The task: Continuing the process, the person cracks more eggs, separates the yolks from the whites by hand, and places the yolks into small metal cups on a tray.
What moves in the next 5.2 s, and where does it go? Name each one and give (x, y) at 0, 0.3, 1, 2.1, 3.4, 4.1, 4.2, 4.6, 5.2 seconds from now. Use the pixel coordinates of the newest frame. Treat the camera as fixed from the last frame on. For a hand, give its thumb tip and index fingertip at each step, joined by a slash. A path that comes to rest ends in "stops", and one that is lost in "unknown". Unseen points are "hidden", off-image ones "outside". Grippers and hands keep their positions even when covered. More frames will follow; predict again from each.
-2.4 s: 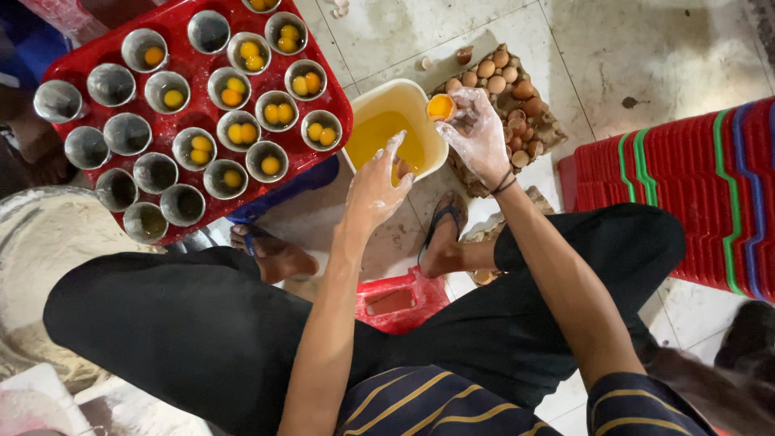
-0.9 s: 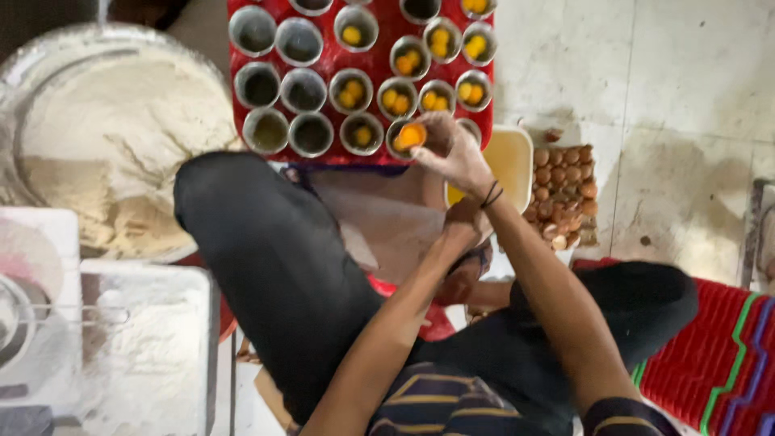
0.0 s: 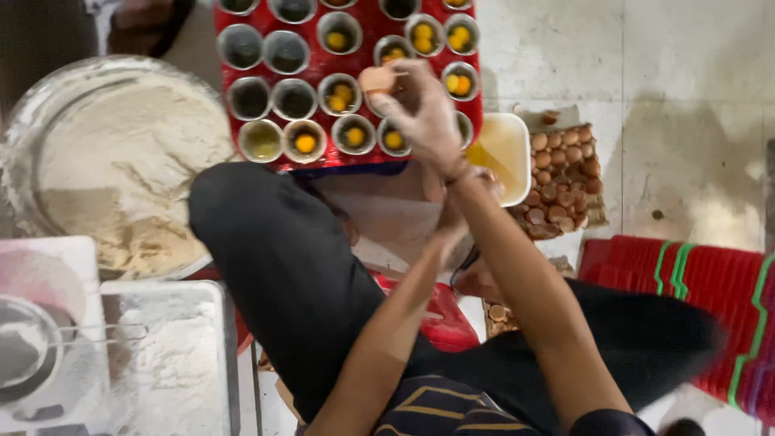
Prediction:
brown eggshell half: (377, 80) (531, 143) hidden hidden hidden hidden hidden hidden hidden
brown egg: hidden hidden hidden (530, 188) (573, 143) (570, 150) (570, 150) (572, 146) (457, 113)
left hand: (500, 199)/(491, 181) (519, 140)/(511, 121) (498, 172)/(503, 157) (486, 180)/(492, 166) (562, 146)/(555, 123) (526, 156)/(543, 131) (536, 167)/(559, 138) (535, 182)/(551, 152) (457, 172)/(455, 167)
right hand: (377, 102)/(390, 73) (525, 151)/(543, 131) (548, 175)/(555, 167) (521, 199)/(523, 181) (574, 159)/(590, 133) (564, 158)/(581, 135) (562, 158)/(579, 135) (563, 154)/(581, 134) (452, 132)/(457, 103)

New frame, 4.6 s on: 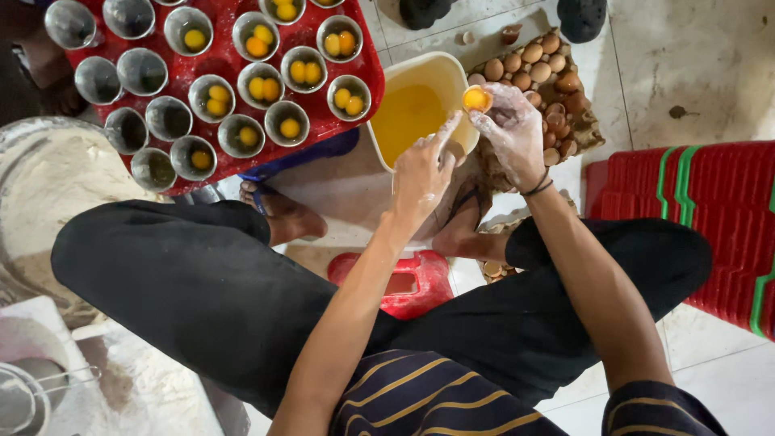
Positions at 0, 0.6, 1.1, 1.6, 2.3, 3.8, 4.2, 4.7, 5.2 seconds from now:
brown egg: (476, 99) (305, 112) (163, 128) (218, 65) (507, 98) hidden hidden hidden hidden
brown egg: hidden hidden hidden hidden (483, 119) (451, 131) (450, 113) (462, 104) (461, 102)
left hand: (444, 152)/(452, 114) (375, 156)/(374, 151) (352, 189)/(344, 179) (333, 166)/(333, 169) (443, 112)/(446, 95) (447, 148)/(454, 117) (446, 126)/(447, 97) (429, 118)/(428, 98) (448, 135)/(456, 85)
right hand: (468, 112)/(484, 82) (308, 135)/(302, 102) (180, 141)/(152, 118) (229, 87)/(219, 57) (508, 115)/(516, 96) (459, 124)/(451, 120) (446, 126)/(453, 90) (466, 115)/(463, 89) (466, 113)/(461, 87)

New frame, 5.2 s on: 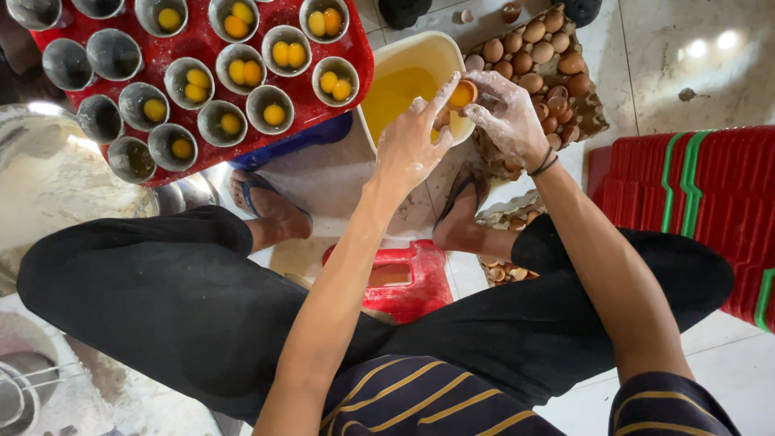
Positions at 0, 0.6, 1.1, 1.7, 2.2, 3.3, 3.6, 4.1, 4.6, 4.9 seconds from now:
brown egg: (461, 93) (468, 86) (393, 67) (118, 52) outside hidden hidden hidden hidden hidden
brown egg: hidden hidden hidden hidden hidden hidden (498, 78) (470, 124) (449, 129) (442, 114)
left hand: (448, 128)/(457, 75) (433, 147)/(426, 105) (406, 142)/(395, 125) (369, 152)/(364, 146) (359, 121)/(345, 106) (389, 163)/(387, 144) (397, 141)/(397, 125) (413, 143)/(415, 130) (446, 145)/(450, 113) (439, 132)/(440, 103)
right hand: (466, 106)/(462, 77) (462, 99)/(473, 75) (387, 88)/(396, 50) (133, 67)/(93, 40) (196, 24)/outside (475, 94)/(485, 74) (499, 75)/(497, 63) (462, 134)/(463, 116) (454, 120)/(454, 112) (442, 118)/(444, 101)

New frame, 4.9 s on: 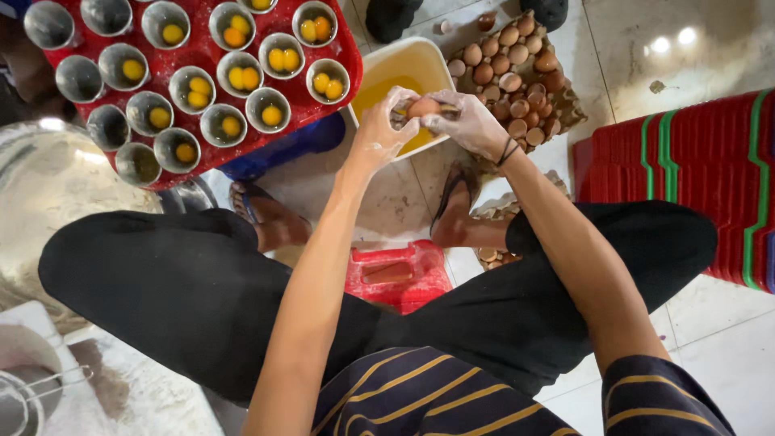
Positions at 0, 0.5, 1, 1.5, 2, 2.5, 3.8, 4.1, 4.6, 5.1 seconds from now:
brown egg: (423, 109) (430, 93) (430, 81) (428, 84) (428, 90) (420, 75) (413, 69) (413, 72) (421, 65) (424, 63)
left hand: (420, 124)/(419, 98) (428, 107)/(425, 84) (420, 93)/(413, 78) (418, 97)/(415, 84) (412, 90)/(418, 87) (405, 73)/(406, 73) (397, 62)/(399, 66) (396, 65)/(399, 67) (401, 60)/(403, 62) (405, 58)/(406, 60)
right hand: (422, 111)/(423, 96) (434, 105)/(433, 79) (434, 96)/(441, 74) (443, 82)/(445, 62) (456, 107)/(431, 60) (453, 108)/(442, 80) (448, 117)/(440, 79) (443, 122)/(437, 57) (417, 127)/(439, 62) (416, 129)/(434, 65)

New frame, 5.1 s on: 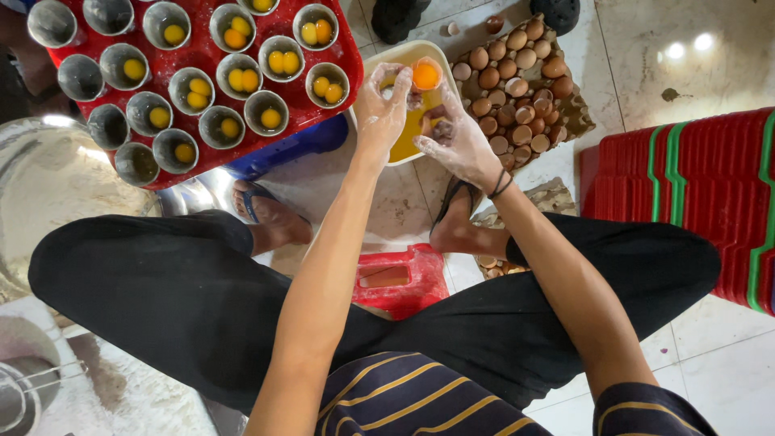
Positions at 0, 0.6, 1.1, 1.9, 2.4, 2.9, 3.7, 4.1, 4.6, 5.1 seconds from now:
brown egg: (425, 74) (221, 16) outside outside outside (487, 93) hidden hidden hidden hidden
brown egg: (488, 78) (488, 78) (488, 78) (488, 78) (488, 78) (488, 78) (488, 69) (458, 121) (443, 106) (440, 84)
left hand: (406, 69)/(407, 70) (200, 24)/(207, 26) outside outside outside (470, 101)/(461, 86) (381, 136)/(387, 126) (394, 139)/(401, 127) (433, 123)/(439, 85) (439, 98)/(437, 66)
right hand: (415, 140)/(435, 76) (408, 151)/(416, 93) (407, 155)/(412, 105) (417, 144)/(420, 111) (402, 95)/(402, 69) (488, 91)/(492, 79) (482, 70)/(495, 44) (450, 132)/(452, 106) (447, 101)/(443, 96) (438, 102)/(444, 63)

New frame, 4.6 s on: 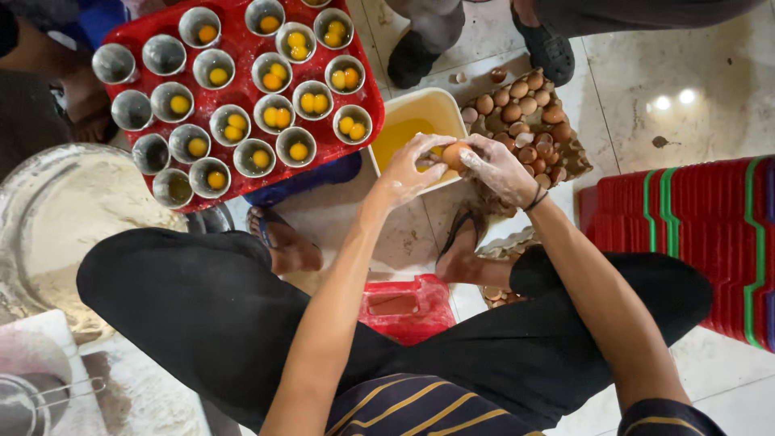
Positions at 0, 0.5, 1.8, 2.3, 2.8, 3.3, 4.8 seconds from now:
brown egg: (455, 155) (454, 137) (462, 130) (464, 129) (449, 129) (180, 139) (521, 121)
left hand: (446, 171)/(452, 138) (453, 149)/(451, 122) (444, 184)/(448, 136) (427, 186)/(419, 144) (417, 177)/(401, 154) (420, 177)/(415, 166) (463, 136)/(467, 101)
right hand: (459, 152)/(455, 146) (451, 153)/(458, 119) (458, 139)/(469, 107) (462, 143)/(479, 110) (439, 140)/(454, 117) (186, 153)/(178, 123) (518, 132)/(525, 110)

